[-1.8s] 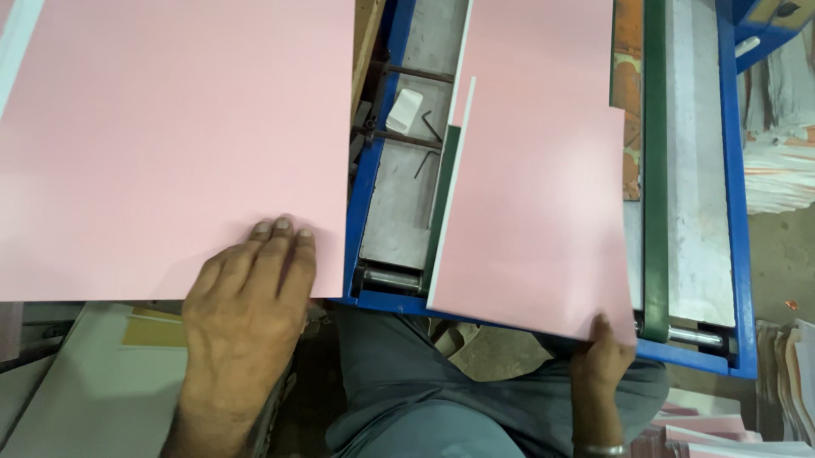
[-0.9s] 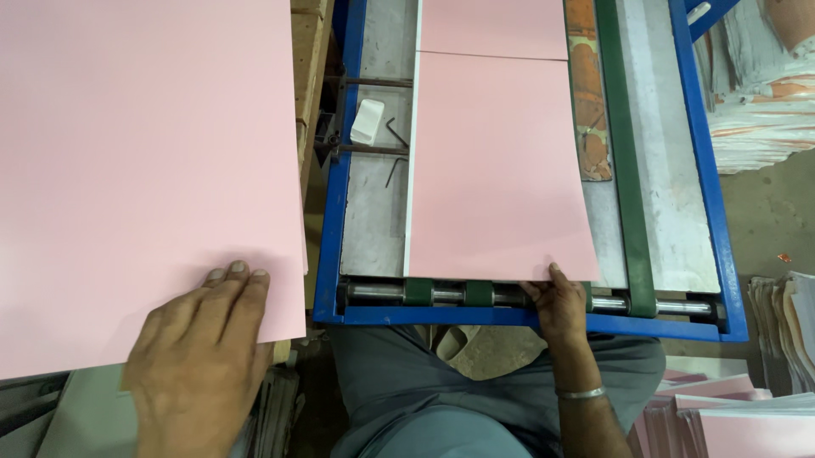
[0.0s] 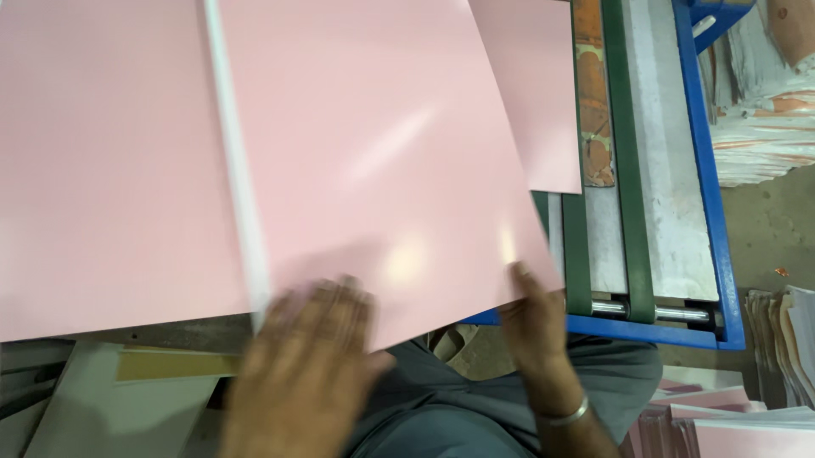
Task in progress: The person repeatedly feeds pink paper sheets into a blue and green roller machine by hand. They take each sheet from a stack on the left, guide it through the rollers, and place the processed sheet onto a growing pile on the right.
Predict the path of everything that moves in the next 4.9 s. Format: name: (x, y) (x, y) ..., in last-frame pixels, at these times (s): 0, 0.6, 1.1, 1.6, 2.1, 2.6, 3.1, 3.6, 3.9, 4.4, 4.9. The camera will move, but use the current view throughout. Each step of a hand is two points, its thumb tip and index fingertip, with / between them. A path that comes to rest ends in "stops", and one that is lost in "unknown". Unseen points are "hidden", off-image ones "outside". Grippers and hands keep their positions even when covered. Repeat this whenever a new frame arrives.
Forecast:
pink paper sheet: (376, 153) (508, 210) (508, 196) (498, 36) (498, 36) (498, 36) (498, 36) (498, 36) (498, 36) hidden hidden
pink paper sheet: (115, 159) (166, 165) (173, 174) (165, 177) (306, 193) (503, 175) (499, 226) (502, 177) (511, 123) stops
pink paper sheet: hidden hidden hidden hidden (76, 167) (154, 163) (172, 174) (166, 173) (170, 174) (291, 194) (479, 165)
pink paper sheet: hidden hidden hidden hidden hidden hidden hidden hidden hidden (66, 156) (149, 146)
left hand: (388, 361)/(358, 300) (263, 305)/(250, 264) (268, 307)/(249, 274) (231, 338)/(231, 275) (453, 363)/(442, 304) (269, 291)/(261, 253) (273, 291)/(250, 266) (271, 306)/(254, 274) (260, 329)/(249, 278) (428, 353)/(422, 293) (279, 290)/(258, 242)
right hand: (519, 266)/(511, 249) (588, 320)/(591, 309) (575, 302)/(572, 295) (547, 282)/(534, 270) (464, 328)/(441, 301) (593, 268)/(598, 256) (576, 342)/(579, 332) (568, 274)/(568, 270) (547, 277)/(534, 271) (473, 340)/(444, 293) (583, 258)/(586, 248)

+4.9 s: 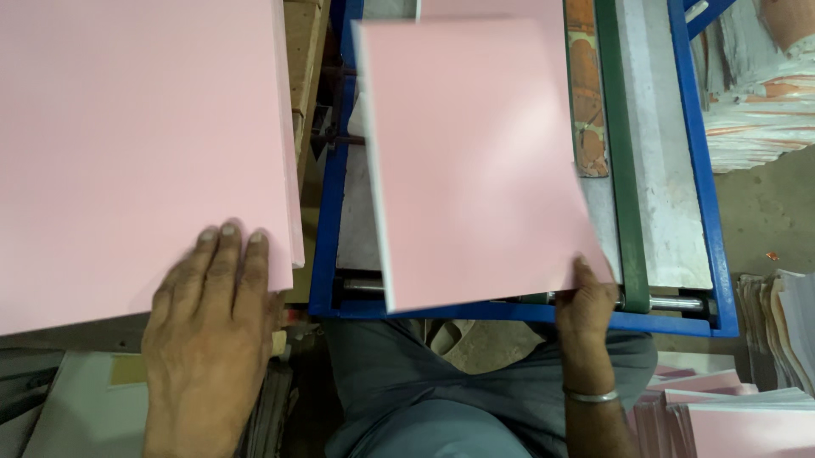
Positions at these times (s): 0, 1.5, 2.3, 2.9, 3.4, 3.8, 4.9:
pink paper sheet: (478, 163) (499, 32) (499, 32) (499, 32) (499, 32) (499, 32) hidden
pink paper sheet: (140, 146) (141, 168) (475, 166) (497, 227) (499, 176) (494, 22) (494, 22)
pink paper sheet: hidden (268, 241) (134, 153) (172, 168) (156, 172) (152, 182) (479, 266)
left hand: (275, 291)/(254, 243) (214, 314)/(206, 258) (274, 296)/(249, 251) (261, 302)/(253, 275) (255, 306)/(264, 275) (260, 315)/(263, 271) (117, 339)/(224, 227)
right hand: (582, 256)/(585, 245) (527, 284)/(514, 270) (574, 259)/(576, 248) (580, 338)/(580, 329) (569, 269)/(564, 262) (509, 288)/(491, 274) (563, 323)/(564, 303)

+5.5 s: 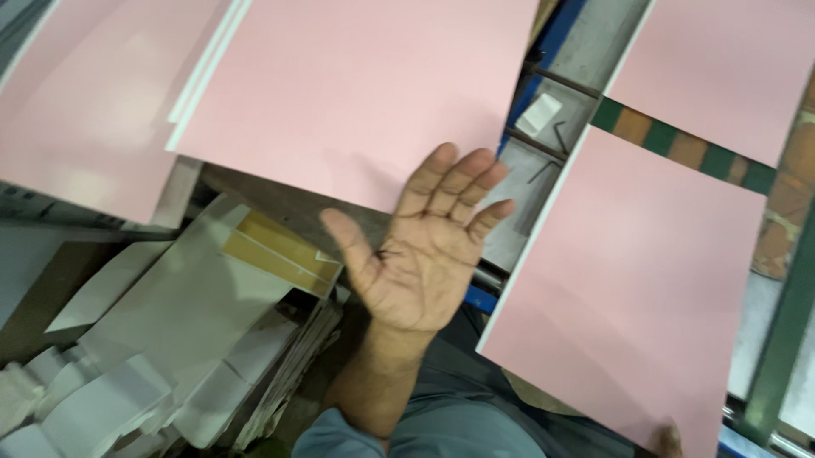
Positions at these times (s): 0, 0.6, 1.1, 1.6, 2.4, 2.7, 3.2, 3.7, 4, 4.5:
pink paper sheet: (630, 286) (718, 188) outside outside outside outside outside hidden hidden hidden
pink paper sheet: (357, 89) (357, 89) (372, 91) (485, 128) (679, 239) (706, 212) outside stops
pink paper sheet: hidden hidden hidden (298, 56) (390, 90) (393, 88) (397, 90) (532, 150) (609, 180) (652, 260)
pink paper sheet: hidden hidden hidden hidden hidden hidden hidden (326, 55) (326, 55) (390, 88)
left hand: (317, 215)/(443, 159) (448, 294)/(434, 250) (417, 265)/(432, 228) (511, 329)/(542, 277) (408, 245)/(420, 224) (408, 250)/(420, 226) (397, 268)/(414, 225) (542, 380)/(560, 321) (449, 293)/(449, 236) (402, 244)/(415, 215)
right hand: (614, 404)/(620, 392) (699, 315)/(707, 315) (671, 290)/(654, 280) (576, 337)/(549, 291) (677, 388)/(684, 375) (693, 351)/(691, 348) (638, 323)/(623, 309) (578, 342)/(560, 293) (687, 316)/(686, 303) (673, 401)/(681, 390)

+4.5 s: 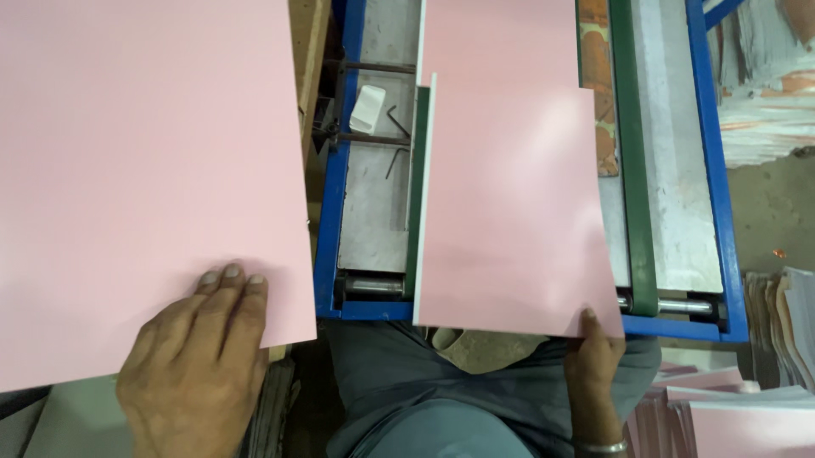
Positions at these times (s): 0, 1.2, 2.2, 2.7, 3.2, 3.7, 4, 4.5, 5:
pink paper sheet: (512, 207) (484, 22) (484, 22) (484, 22) (484, 22) hidden hidden hidden hidden
pink paper sheet: (146, 172) (136, 179) (516, 164) (500, 186) (501, 127) (480, 25) stops
pink paper sheet: hidden hidden (82, 194) (135, 184) (144, 185) (167, 196) (332, 152) (496, 164) (491, 182)
pink paper sheet: hidden hidden hidden hidden hidden hidden (78, 182) (129, 180) (145, 186)
left hand: (252, 317)/(250, 284) (237, 341)/(236, 279) (258, 299)/(257, 269) (274, 329)/(267, 295) (269, 351)/(249, 293) (315, 334)/(311, 278) (387, 367)/(357, 304) (260, 307)/(263, 280) (255, 317)/(242, 285)
right hand: (588, 310)/(592, 297) (510, 266)/(491, 248) (585, 254)/(596, 239) (572, 287)/(579, 275) (555, 225)/(540, 221) (471, 303)/(446, 283) (501, 254)/(495, 235) (581, 260)/(592, 247) (576, 289)/(583, 279)

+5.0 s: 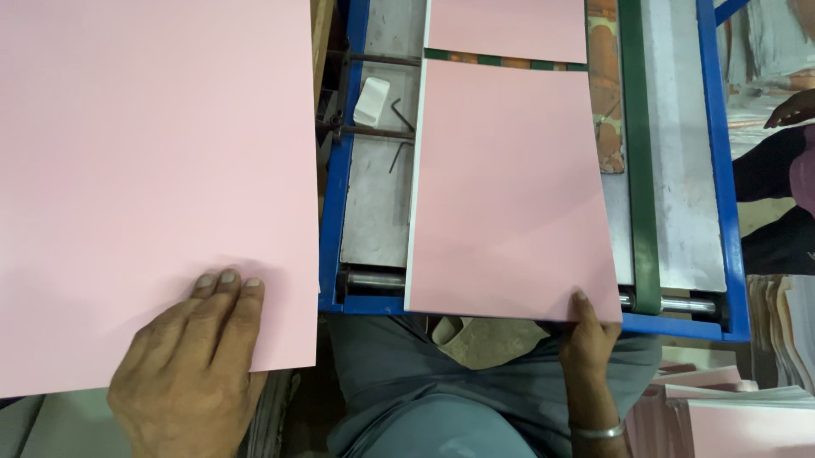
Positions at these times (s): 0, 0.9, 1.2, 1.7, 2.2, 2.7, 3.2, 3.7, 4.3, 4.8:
pink paper sheet: (507, 188) (512, 18) (512, 18) (512, 18) (512, 18) (512, 18) hidden hidden hidden hidden
pink paper sheet: (153, 184) (124, 187) (241, 209) (501, 140) (510, 198) (514, 139) (521, 14) stops
pink paper sheet: hidden (283, 243) (283, 243) (137, 163) (157, 175) (157, 186) (141, 182) (317, 175) (516, 185) (511, 171)
pink paper sheet: hidden hidden hidden hidden hidden hidden hidden (62, 177) (147, 164) (155, 163)
left hand: (261, 318)/(248, 286) (188, 352)/(184, 283) (422, 352)/(415, 288) (278, 303)/(259, 261) (274, 334)/(259, 290) (264, 316)/(256, 294) (206, 335)/(197, 279) (449, 386)/(428, 321) (265, 285)/(251, 257) (247, 291)/(249, 263)
right hand: (580, 294)/(587, 284) (515, 257)/(498, 244) (459, 324)/(422, 276) (584, 239)/(596, 225) (589, 311)/(596, 295) (581, 235)/(585, 232) (520, 252)/(504, 241) (479, 274)/(462, 245) (587, 287)/(592, 275) (582, 275)/(590, 271)

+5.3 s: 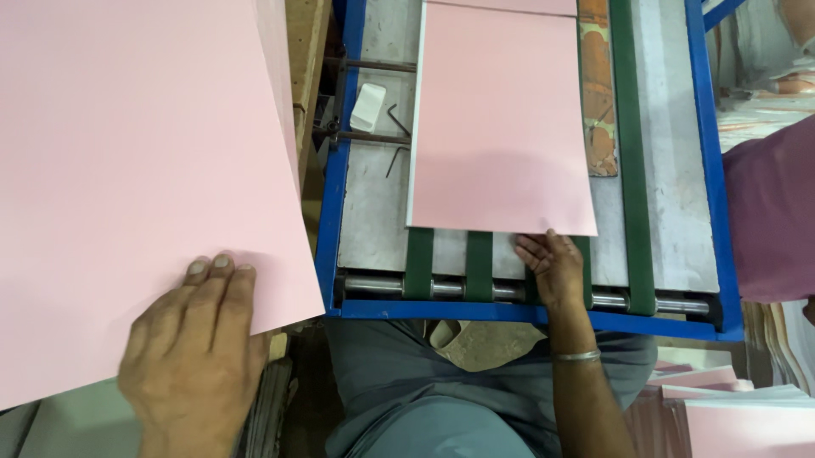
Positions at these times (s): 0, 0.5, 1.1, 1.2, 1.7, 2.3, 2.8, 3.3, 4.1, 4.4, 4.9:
pink paper sheet: (499, 121) (498, 21) (498, 21) (498, 21) (498, 21) (498, 21) hidden hidden hidden hidden hidden
pink paper sheet: (140, 178) (242, 204) (510, 152) (517, 171) (505, 191) (487, 10) stops
pink paper sheet: hidden hidden (128, 145) (130, 154) (149, 164) (144, 172) (115, 165) (286, 180) (486, 186) (495, 149) (498, 87)
pink paper sheet: hidden hidden hidden hidden hidden hidden (250, 268) (250, 268) (140, 173) (140, 182) (126, 180)
left hand: (253, 307)/(243, 274) (400, 341)/(401, 292) (244, 276)/(218, 243) (250, 283)/(228, 252) (254, 298)/(245, 292) (259, 313)/(249, 295) (190, 321)/(193, 280) (422, 368)/(404, 318) (236, 297)/(233, 264) (237, 295)/(240, 282) (168, 351)/(164, 282)
right hand: (552, 231)/(540, 229) (445, 334)/(414, 299) (590, 244)/(601, 233) (592, 264)/(604, 253) (574, 298)/(576, 286) (550, 248)/(539, 243) (506, 268)/(491, 254) (474, 254)/(467, 229) (570, 289)/(574, 278) (572, 235)/(582, 227) (528, 250)/(516, 241)

